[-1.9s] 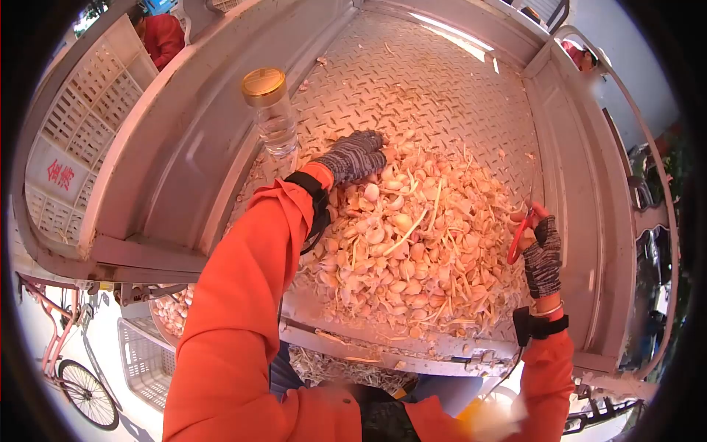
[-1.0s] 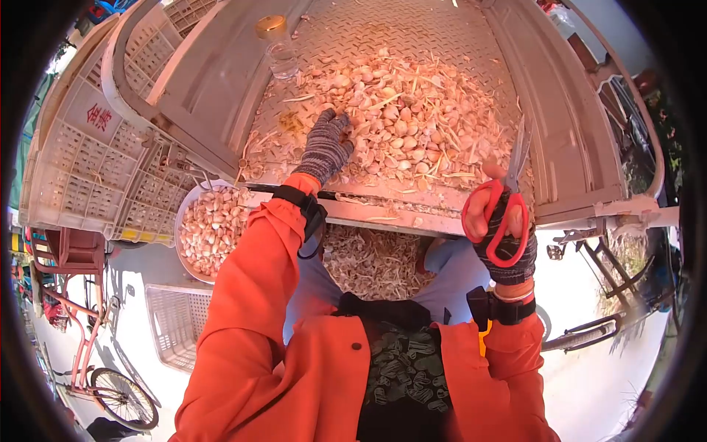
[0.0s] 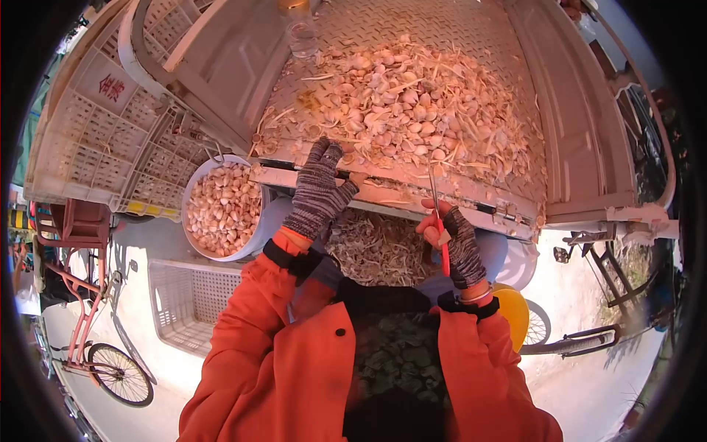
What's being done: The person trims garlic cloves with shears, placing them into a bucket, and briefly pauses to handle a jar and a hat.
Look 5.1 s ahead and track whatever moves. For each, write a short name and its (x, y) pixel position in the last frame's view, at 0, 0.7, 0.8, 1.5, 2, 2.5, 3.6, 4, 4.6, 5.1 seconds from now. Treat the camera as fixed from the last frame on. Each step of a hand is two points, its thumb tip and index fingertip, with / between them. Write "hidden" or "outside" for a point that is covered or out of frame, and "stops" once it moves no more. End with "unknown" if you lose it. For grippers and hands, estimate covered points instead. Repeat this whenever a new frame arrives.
red-handled shears: (440, 222) (421, 214) (425, 215) (437, 239) (433, 260) (436, 255) (443, 254) (458, 246) (455, 229) (457, 239)
garlic clove: hidden hidden hidden (392, 177) (417, 216) (415, 216) (422, 220) (422, 214) hidden hidden
left hand: (354, 177)/(347, 156) (382, 166)/(384, 143) (384, 167)/(380, 141) (393, 183)/(386, 165) (417, 227)/(418, 216) (412, 224)/(412, 217) (421, 228)/(424, 222) (418, 216)/(419, 213) (403, 159)/(407, 132) (396, 157)/(399, 134)
right hand: (428, 227)/(428, 204) (413, 226)/(416, 196) (417, 227)/(419, 195) (425, 259)/(433, 230) (420, 270)/(423, 243) (431, 265)/(416, 258) (438, 258)/(447, 234) (445, 254)/(440, 235) (442, 233)/(445, 213) (442, 243)/(447, 222)

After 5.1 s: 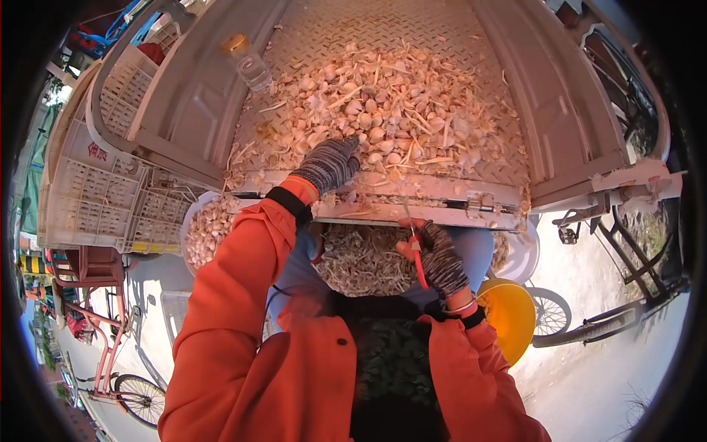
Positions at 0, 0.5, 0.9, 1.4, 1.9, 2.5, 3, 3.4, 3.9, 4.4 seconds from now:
red-handled shears: (415, 243) (391, 231) (379, 251) (394, 210) (383, 225) (370, 226) (387, 221) (357, 218) (365, 211) (320, 172)
garlic clove: hidden (357, 198) (364, 214) (342, 203) hidden hidden hidden hidden hidden hidden
garlic clove: hidden hidden hidden hidden hidden (338, 190) (242, 214) hidden hidden hidden
left hand: (349, 169)/(352, 145) (352, 192)/(363, 185) (353, 213)/(363, 207) (333, 204)/(343, 204) (323, 164)/(317, 146) (331, 191)/(342, 177) (230, 208)/(241, 204) (225, 199)/(222, 185) (297, 170)/(290, 157) (304, 165)/(303, 153)
right hand: (398, 250)/(403, 226) (377, 242)/(390, 211) (371, 252)/(381, 225) (375, 221)/(387, 195) (371, 234)/(378, 213) (360, 238)/(375, 209) (369, 235)/(374, 218) (341, 224)/(347, 204) (356, 221)/(359, 198) (321, 181)/(322, 158)

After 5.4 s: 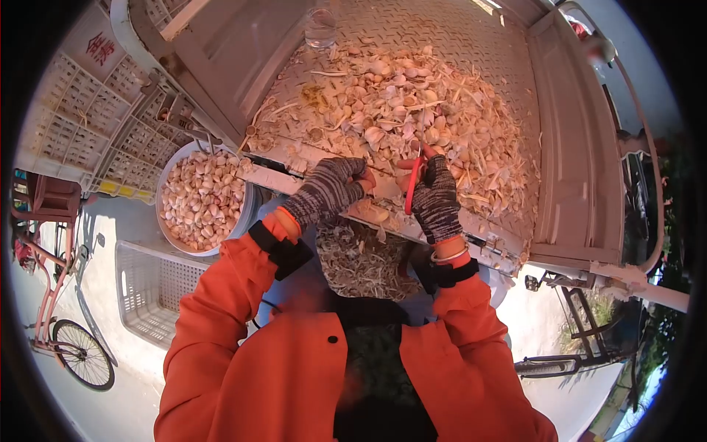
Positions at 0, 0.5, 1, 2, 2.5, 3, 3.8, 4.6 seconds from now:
red-handled shears: (418, 168) (436, 250) (405, 258) (363, 267) (510, 360) (452, 289) (447, 268) (452, 254)
left hand: (368, 181)/(367, 173) (381, 231)/(388, 217) (341, 261)/(346, 257) (200, 192)/(197, 180) (293, 240)/(293, 220) (396, 168)/(392, 151) (379, 186)/(394, 160) (429, 179)/(428, 161)
right hand: (403, 175)/(417, 144) (423, 257)/(437, 227) (375, 241)/(368, 235) (365, 267)/(359, 247) (490, 362)/(506, 355) (439, 306)/(457, 280) (436, 278)/(448, 254) (443, 269)/(453, 247)

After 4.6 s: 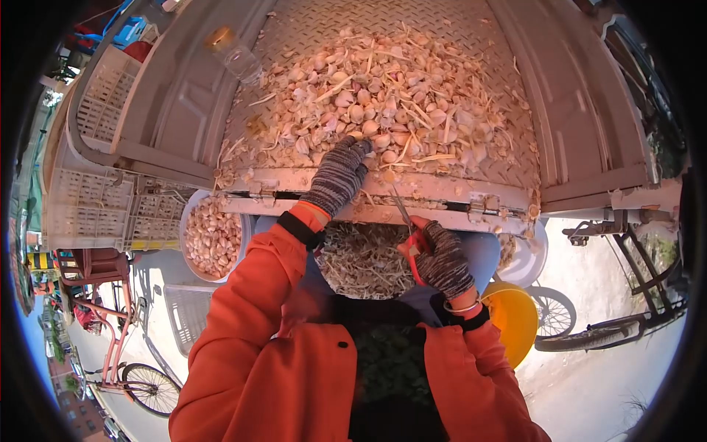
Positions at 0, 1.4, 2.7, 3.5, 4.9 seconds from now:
red-handled shears: (411, 230) (386, 139) (384, 241) (360, 152) (410, 173)
garlic clove: hidden (348, 171) (234, 213) hidden hidden
left hand: (367, 158)/(362, 140) (350, 173)/(355, 159) (237, 218)/(237, 205) (355, 159)/(360, 151) (360, 141)/(361, 119)
right hand: (401, 250)/(411, 222) (374, 151)/(380, 128) (364, 249)/(371, 223) (369, 166)/(358, 138) (390, 182)/(404, 155)

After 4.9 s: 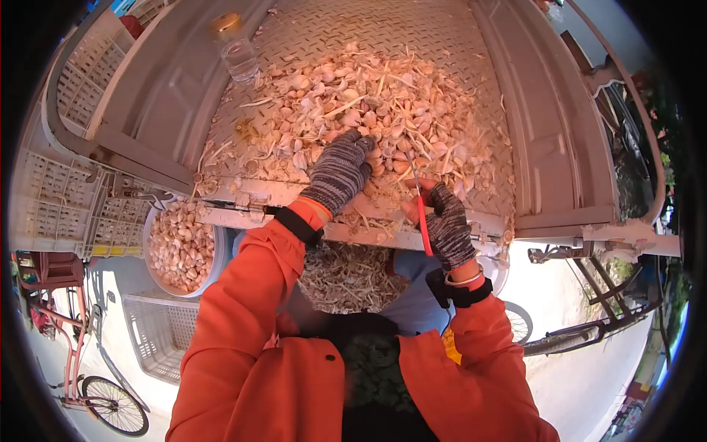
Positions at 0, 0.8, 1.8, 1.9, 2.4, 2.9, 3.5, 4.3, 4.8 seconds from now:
red-handled shears: (420, 202) (415, 235) (390, 162) (367, 164) (365, 168) (274, 269) (416, 209) (443, 219) (412, 262)
garlic clove: hidden (384, 207) (218, 214) (178, 228) (195, 244) (238, 262) hidden hidden hidden
left hand: (368, 164)/(369, 142) (385, 212)/(391, 199) (207, 215)/(221, 202) (175, 228)/(184, 215) (192, 249)/(201, 233) (234, 273)/(242, 253) (150, 241)/(146, 229) (373, 169)/(381, 148) (392, 232)/(389, 222)
right hand: (401, 210)/(413, 185) (410, 250)/(417, 220) (387, 173)/(390, 154) (374, 173)/(373, 154) (372, 167)/(364, 146) (288, 282)/(270, 256) (397, 212)/(404, 187) (438, 231)/(444, 207) (401, 271)/(405, 251)

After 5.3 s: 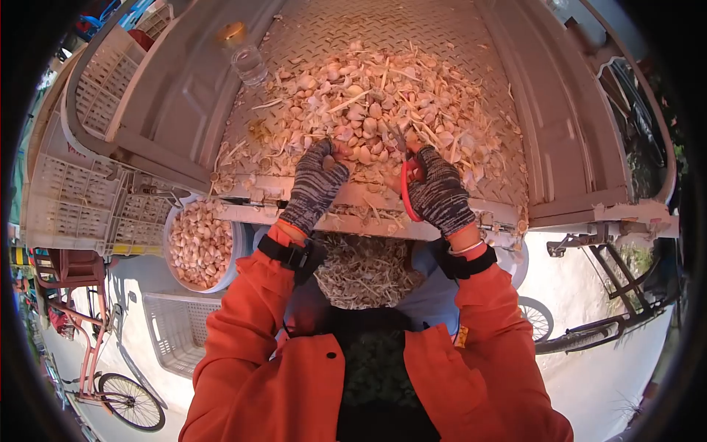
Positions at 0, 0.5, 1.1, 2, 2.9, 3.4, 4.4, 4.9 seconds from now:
red-handled shears: (405, 164) (358, 144) (338, 199) (414, 302) (484, 373) (505, 353) (407, 292) (394, 270)
garlic clove: hidden (326, 143) (333, 195) (386, 268) hidden hidden hidden hidden
left hand: (345, 169)/(341, 155) (320, 144)/(328, 137) (333, 204)/(341, 192) (379, 274)/(388, 253) (495, 338)/(499, 344) (281, 193)/(295, 199) (216, 212)/(220, 199) (309, 160)/(308, 144)
right hand: (396, 177)/(405, 152) (363, 148)/(369, 135) (346, 213)/(334, 182) (400, 308)/(408, 285) (486, 378)/(495, 367) (501, 355)/(518, 343) (411, 308)/(418, 281) (387, 294)/(391, 254)

